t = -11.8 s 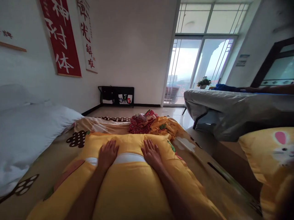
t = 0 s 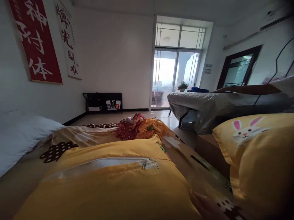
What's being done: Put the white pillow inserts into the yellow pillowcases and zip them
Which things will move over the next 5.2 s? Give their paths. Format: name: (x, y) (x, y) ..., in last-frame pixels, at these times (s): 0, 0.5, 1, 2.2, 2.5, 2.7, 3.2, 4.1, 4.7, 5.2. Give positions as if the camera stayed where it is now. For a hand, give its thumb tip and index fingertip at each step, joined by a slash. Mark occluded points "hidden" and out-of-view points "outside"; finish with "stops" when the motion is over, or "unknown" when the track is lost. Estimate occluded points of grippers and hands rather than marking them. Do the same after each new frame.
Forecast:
yellow pillowcase with white pillow insert: (113, 182) (116, 180) (122, 177) (122, 172) (120, 173) (119, 173) (119, 172) (122, 171) (119, 172) (120, 174)

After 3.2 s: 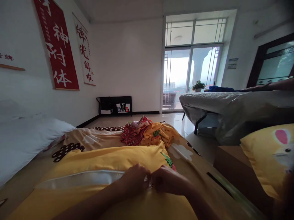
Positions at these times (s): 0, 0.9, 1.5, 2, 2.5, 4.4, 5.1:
yellow pillowcase with white pillow insert: (109, 185) (112, 184) (111, 184) (111, 187) (110, 189) (111, 190) (112, 191)
left hand: (146, 183)/(150, 184) (148, 179)/(152, 174) (150, 184)/(152, 180) (149, 185)/(151, 181) (150, 181)/(151, 173) (153, 185)/(150, 181) (151, 182)/(151, 182)
right hand: (161, 188)/(159, 190) (160, 180)/(154, 178) (157, 182)/(155, 180) (157, 181)/(155, 179) (155, 180)/(154, 180) (159, 186)/(155, 188) (160, 183)/(156, 187)

